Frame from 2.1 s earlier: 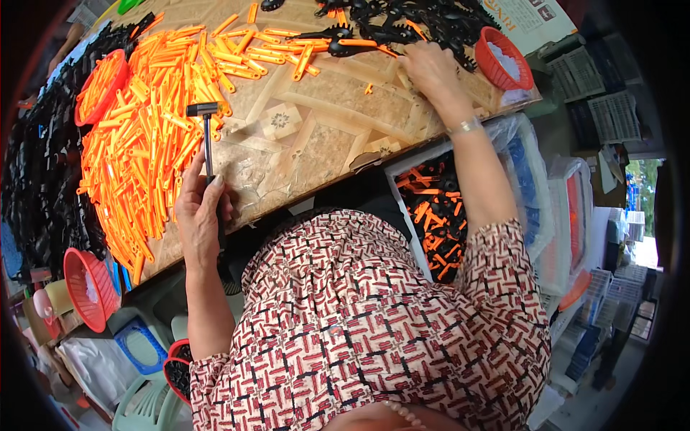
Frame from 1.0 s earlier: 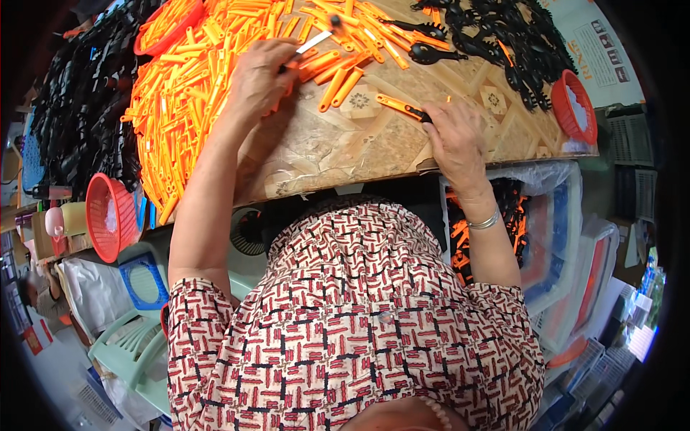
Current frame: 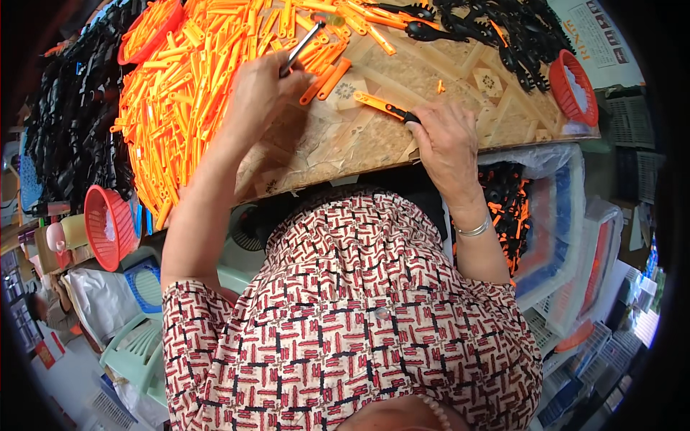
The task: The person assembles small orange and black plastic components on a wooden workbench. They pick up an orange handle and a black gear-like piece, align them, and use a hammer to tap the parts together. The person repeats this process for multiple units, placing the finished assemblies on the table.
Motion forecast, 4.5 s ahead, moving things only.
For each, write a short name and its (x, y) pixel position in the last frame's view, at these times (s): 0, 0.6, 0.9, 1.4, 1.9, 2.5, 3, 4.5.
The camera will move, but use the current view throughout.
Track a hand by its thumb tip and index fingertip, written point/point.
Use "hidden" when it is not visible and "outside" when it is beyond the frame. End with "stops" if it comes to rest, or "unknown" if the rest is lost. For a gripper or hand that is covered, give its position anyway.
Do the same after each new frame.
small hammer with black grip: (286, 67) (304, 102) (337, 128) (346, 127) (321, 122) (329, 145) (257, 126) (275, 69)
black toothed utensil head: (414, 119) (389, 154) (393, 163) (389, 165) (396, 197) (404, 195) hidden hidden
orange handle half: (375, 102) (355, 138) (367, 151) (368, 152) (368, 139) (377, 137) hidden hidden
orange handle half: (316, 85) (341, 109) (365, 146) (368, 149) (367, 137) (378, 135) hidden hidden
black toothed utensil head: (413, 11) (413, 11) (413, 11) (413, 11) (413, 11) (413, 11) (413, 11) (408, 137)
orange handle half: (362, 3) (362, 3) (362, 3) (362, 3) (362, 3) (362, 3) (362, 3) (379, 116)
left hand: (308, 79)/(292, 77) (321, 111)/(318, 113) (350, 141)/(345, 132) (356, 136)/(350, 125) (328, 139)/(326, 120) (331, 155)/(342, 126) (272, 119)/(270, 99) (283, 67)/(289, 53)
right hand: (412, 127)/(416, 113) (390, 162)/(392, 149) (392, 170)/(398, 159) (386, 165)/(393, 165) (378, 159)/(377, 179) (385, 157)/(381, 170) (518, 107)/(525, 110) (404, 147)/(399, 123)

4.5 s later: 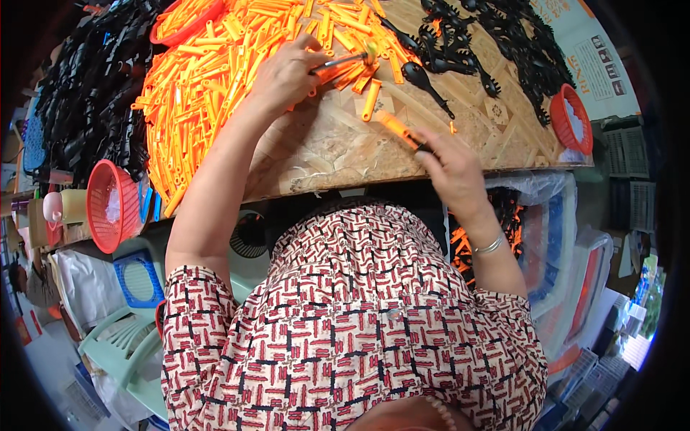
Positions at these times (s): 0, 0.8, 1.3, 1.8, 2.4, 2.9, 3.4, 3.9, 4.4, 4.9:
small hammer with black grip: (309, 72) (372, 128) (371, 129) (364, 128) (374, 145) (352, 137) (305, 109) (374, 77) (376, 90) (358, 93)
black toothed utensil head: (425, 148) (410, 175) (418, 195) (417, 198) (422, 195) (445, 186) hidden hidden hidden hidden
orange handle half: (397, 128) (404, 156) (401, 154) (394, 148) (407, 147) (426, 156) hidden hidden hidden hidden
orange handle half: hidden (394, 152) (392, 152) (387, 147) (398, 145) (415, 157) hidden hidden hidden hidden
black toothed utensil head: (423, 83) (423, 83) (423, 83) (423, 83) (423, 83) (423, 83) (427, 77) (432, 97) (433, 112) (443, 103)
left hand: (317, 71)/(323, 59) (388, 130)/(387, 128) (386, 128)/(384, 129) (371, 129)/(367, 113) (347, 161)/(366, 140) (333, 153)/(339, 129) (319, 107)/(317, 106) (386, 84)/(371, 79) (382, 100)/(361, 94) (367, 93)/(354, 80)
right hand: (424, 154)/(421, 131) (399, 180)/(398, 160) (402, 165)/(397, 159) (398, 162)/(398, 158) (406, 160)/(413, 155) (431, 174)/(437, 171) (445, 88)/(453, 87) (448, 99)/(447, 91) (426, 117)/(438, 114) (439, 112)/(444, 105)

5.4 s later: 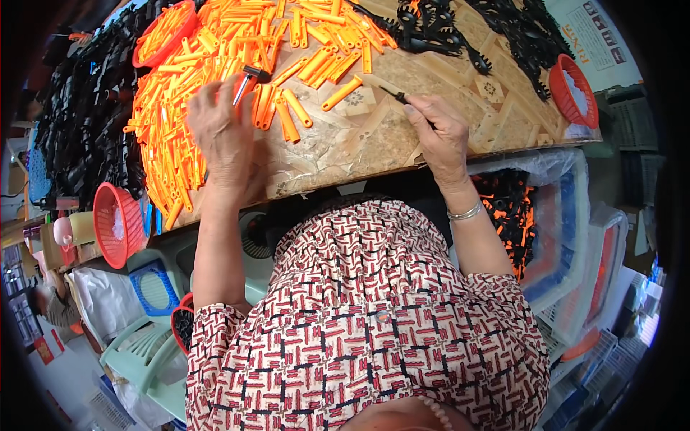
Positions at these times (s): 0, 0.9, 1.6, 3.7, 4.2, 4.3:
small hammer with black grip: (233, 110) (233, 124) stops
black toothed utensil head: (405, 100) (397, 112) (399, 120) (450, 111) (489, 93) (489, 93)
orange handle half: hidden (359, 111) (364, 117) (406, 111) (443, 91) (443, 91)
black toothed utensil head: hidden hidden hidden (424, 47) (403, 55) (397, 46)
left hand: (253, 92)/(246, 80) (350, 117)/(355, 105) (359, 121)/(358, 116) (374, 103)/(377, 88) (310, 79)/(325, 67) (316, 87)/(335, 71)
right hand: (406, 110)/(407, 99) (387, 117)/(390, 106) (386, 122)/(388, 114) (443, 111)/(439, 100) (412, 48)/(418, 45) (401, 45)/(406, 45)

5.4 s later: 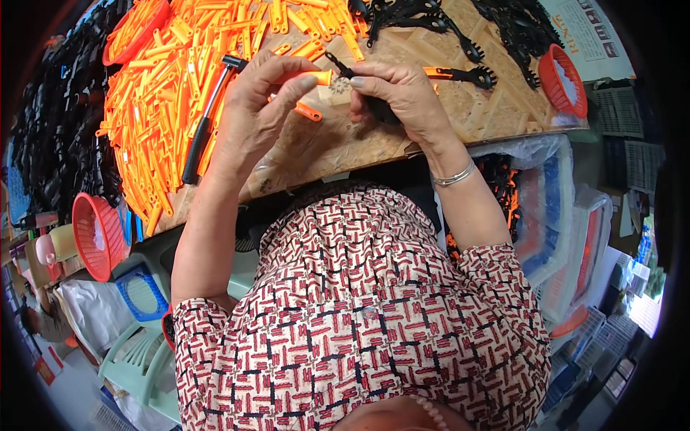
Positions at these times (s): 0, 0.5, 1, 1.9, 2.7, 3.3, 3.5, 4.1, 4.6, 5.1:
black toothed utensil head: (372, 101) (377, 130) (418, 138) (466, 83) stops
orange handle half: (313, 79) (326, 109) (354, 114) (417, 45) stops
black toothed utensil head: hidden hidden hidden hidden (379, 26) (384, 29) (379, 83) (383, 124) (369, 140) (373, 137)
orange handle half: hidden hidden hidden hidden hidden (275, 61) (293, 57) (318, 95) (324, 118) (339, 117)
left hand: (309, 81)/(310, 71) (310, 110)/(316, 96) (342, 114)/(343, 105) (269, 92)/(268, 69) (305, 33)/(311, 17) (277, 62)/(271, 54) (295, 62)/(277, 56) (310, 97)/(313, 80) (312, 124)/(320, 106) (322, 120)/(328, 107)
right hand: (355, 79)/(341, 73) (351, 108)/(334, 113) (374, 123)/(362, 129) (425, 24)/(422, 11) (385, 34)/(374, 23) (378, 30)/(372, 24) (364, 52)/(348, 56) (358, 100)/(341, 111) (342, 126)/(333, 135) (358, 127)/(342, 126)

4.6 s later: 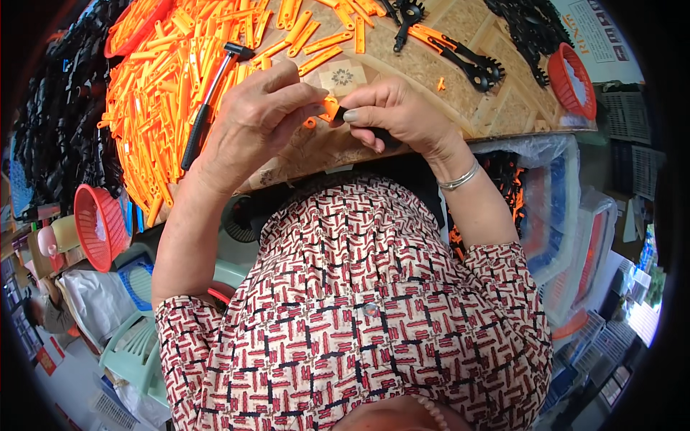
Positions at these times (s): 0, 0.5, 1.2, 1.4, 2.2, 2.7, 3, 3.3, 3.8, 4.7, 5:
black toothed utensil head: (373, 129) (370, 131) (432, 28) (441, 32) (470, 45) stops
orange handle half: (326, 106) (333, 111) (380, 13) (406, 30) stops
black toothed utensil head: hidden hidden hidden hidden outside outside outside (371, 74) (371, 101) (453, 40) (479, 53)
orange handle half: hidden hidden hidden hidden (376, 10) outside (308, 14) (300, 62) (319, 87) (407, 60) (432, 54)
left hand: (313, 111)/(322, 92) (323, 108)/(330, 94) (315, 11)/outside (370, 18)/outside (378, 7)/outside (333, 2)/(331, 1) (310, 24)/(308, 5) (301, 73)/(302, 53) (307, 95)/(309, 84) (278, 12)/outside (295, 16)/(297, 8)
right hand: (345, 114)/(335, 124) (361, 115)/(344, 115) (422, 36)/(420, 15) outside outside outside outside/(356, 12) (342, 69)/(338, 85) (344, 96)/(334, 105) (459, 58)/(452, 44) outside

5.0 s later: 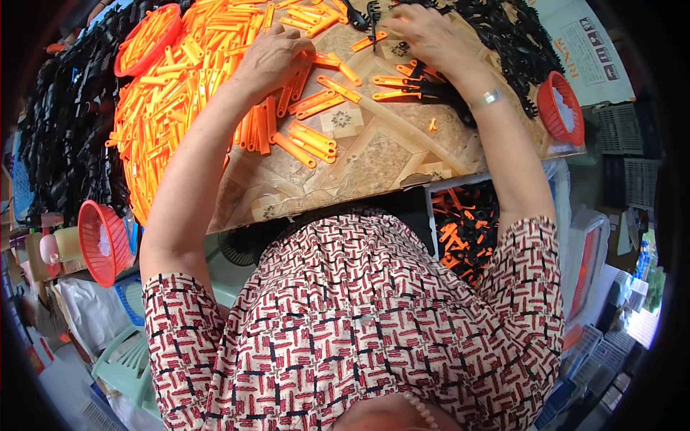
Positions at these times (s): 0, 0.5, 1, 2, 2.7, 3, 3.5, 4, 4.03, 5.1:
black toothed utensil head: (374, 17) (384, 15) (415, 74) (407, 156) (409, 154) (409, 159) (408, 154) (407, 139) (407, 138) (412, 115)
left hand: (306, 60)/(308, 51) (295, 43)/(296, 35) (289, 54)/(294, 43) (256, 135)/(257, 121) (296, 172)/(299, 159) (320, 171)/(324, 147) (327, 163)/(332, 141) (264, 71)/(260, 45) (269, 76)/(266, 49) outside
right hand: (402, 38)/(393, 30) (382, 22)/(371, 2) (416, 79)/(412, 77) (407, 135)/(391, 133) (408, 135)/(391, 135) (408, 140)/(392, 138) (406, 136)/(391, 134) (403, 122)/(388, 121) (404, 123)/(389, 122) (409, 104)/(394, 101)

